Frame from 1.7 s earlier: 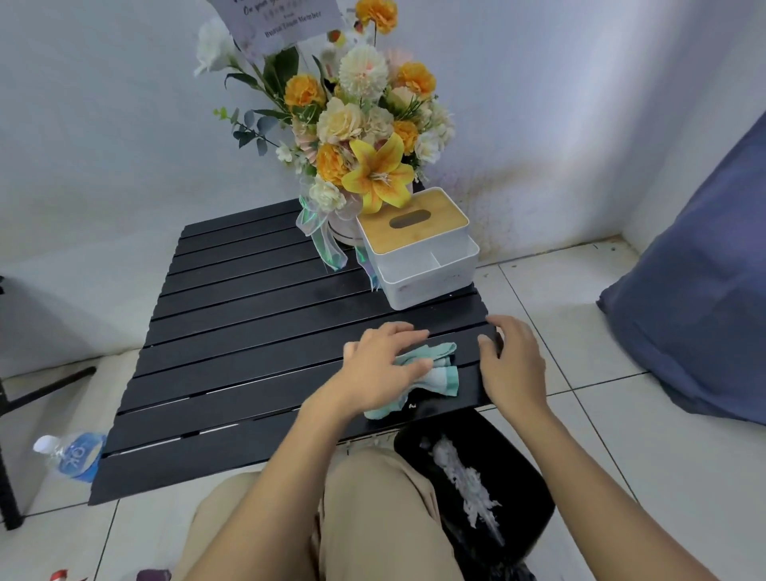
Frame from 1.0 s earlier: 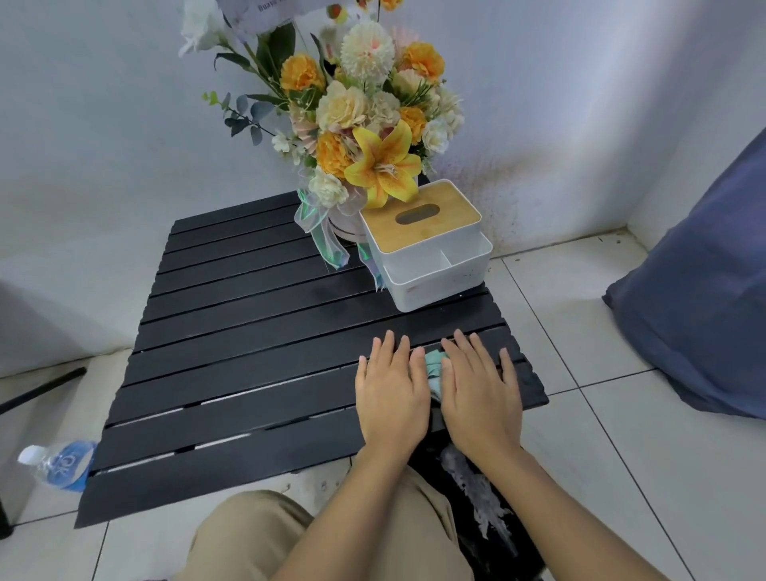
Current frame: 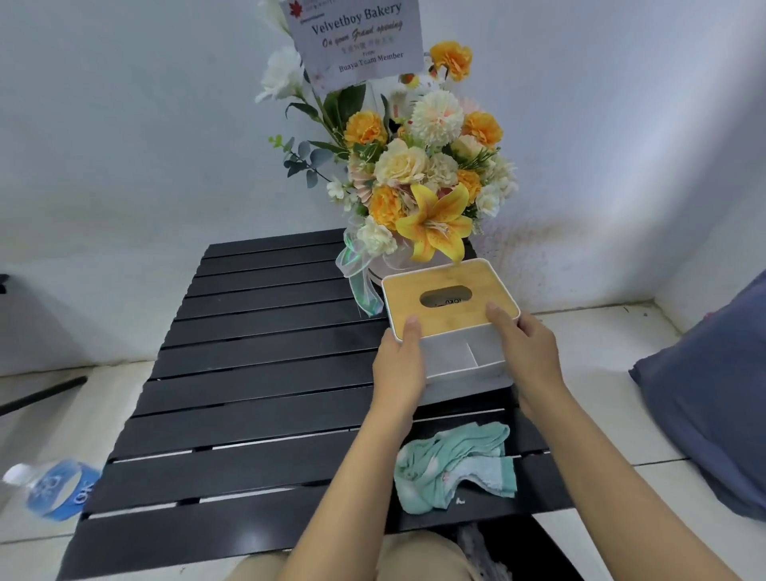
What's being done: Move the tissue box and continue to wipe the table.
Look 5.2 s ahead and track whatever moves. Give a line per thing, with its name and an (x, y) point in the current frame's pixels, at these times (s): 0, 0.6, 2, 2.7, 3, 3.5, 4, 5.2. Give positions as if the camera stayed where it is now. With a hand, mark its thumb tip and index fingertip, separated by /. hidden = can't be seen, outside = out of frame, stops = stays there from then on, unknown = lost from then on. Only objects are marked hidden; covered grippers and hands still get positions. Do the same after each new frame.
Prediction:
mint green rag: (455, 464) (455, 464) (469, 452) (392, 426) (346, 420) (266, 428) (391, 424) (165, 415)
white tissue box with wooden lid: (452, 326) (253, 303) (270, 266) stops
left hand: (411, 314)/(422, 328) (202, 292)/(225, 320) (471, 462)/(462, 422) (396, 417)/(397, 413) (346, 393)/(313, 359) (281, 441)/(279, 419) (387, 439)/(386, 407) (162, 430)/(142, 416)
right hand: (490, 305)/(484, 320) (279, 281)/(298, 278) (487, 366)/(480, 357) (412, 404)/(423, 390) (485, 395)/(486, 396) (549, 447)/(543, 412) (554, 442)/(552, 405) (436, 422)/(436, 389)

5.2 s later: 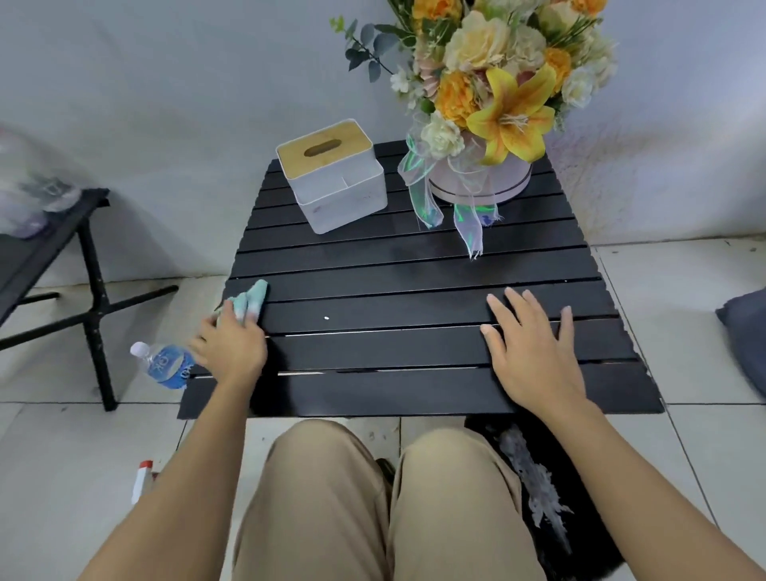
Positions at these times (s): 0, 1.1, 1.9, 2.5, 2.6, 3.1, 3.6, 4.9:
mint green rag: (245, 304) (418, 241) (504, 235) (516, 223) (546, 257) (539, 282) (481, 275) (487, 343)
left hand: (244, 315)/(227, 304) (410, 238)/(422, 222) (501, 230)/(511, 218) (524, 235)/(525, 215) (542, 261)/(556, 243) (529, 288)/(568, 271) (481, 280)/(497, 257) (488, 374)/(501, 340)
right hand: (491, 326)/(494, 298) (588, 271)/(599, 252) (595, 274)/(595, 246) (595, 277)/(587, 257) (594, 278)/(588, 259) (598, 277)/(590, 257) (622, 309)/(612, 287) (632, 348)/(622, 321)

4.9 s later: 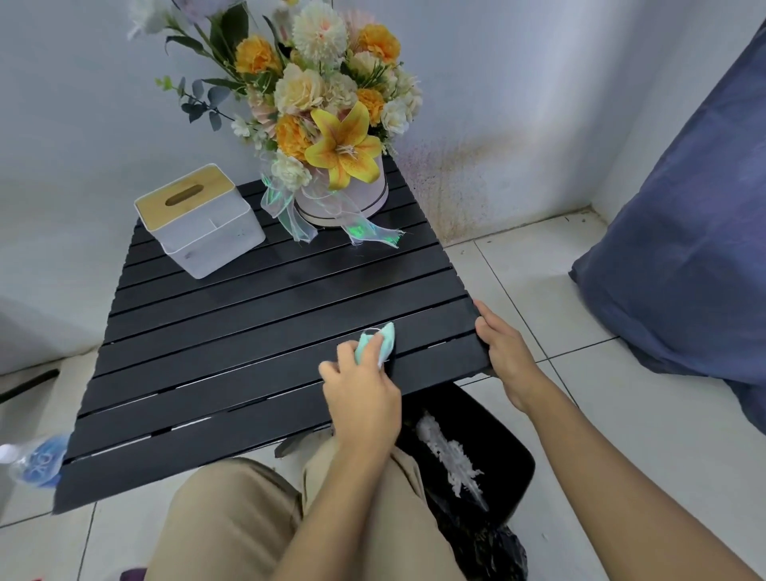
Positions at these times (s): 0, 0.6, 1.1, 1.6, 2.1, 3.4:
mint green rag: (377, 345) (392, 354) (364, 363) (364, 363) (364, 363) hidden
white tissue box with wooden lid: (199, 220) (199, 220) (199, 220) (199, 220) (201, 220) (235, 215)
left hand: (372, 372)/(377, 339) (391, 354)/(384, 298) (362, 343)/(346, 319) (299, 301)/(289, 292) (144, 211)/(140, 227) (175, 203)/(200, 208)
right hand: (479, 319)/(471, 299) (445, 310)/(442, 293) (384, 341)/(383, 316) (351, 299)/(357, 286) (229, 198)/(251, 191) (258, 211)/(261, 229)

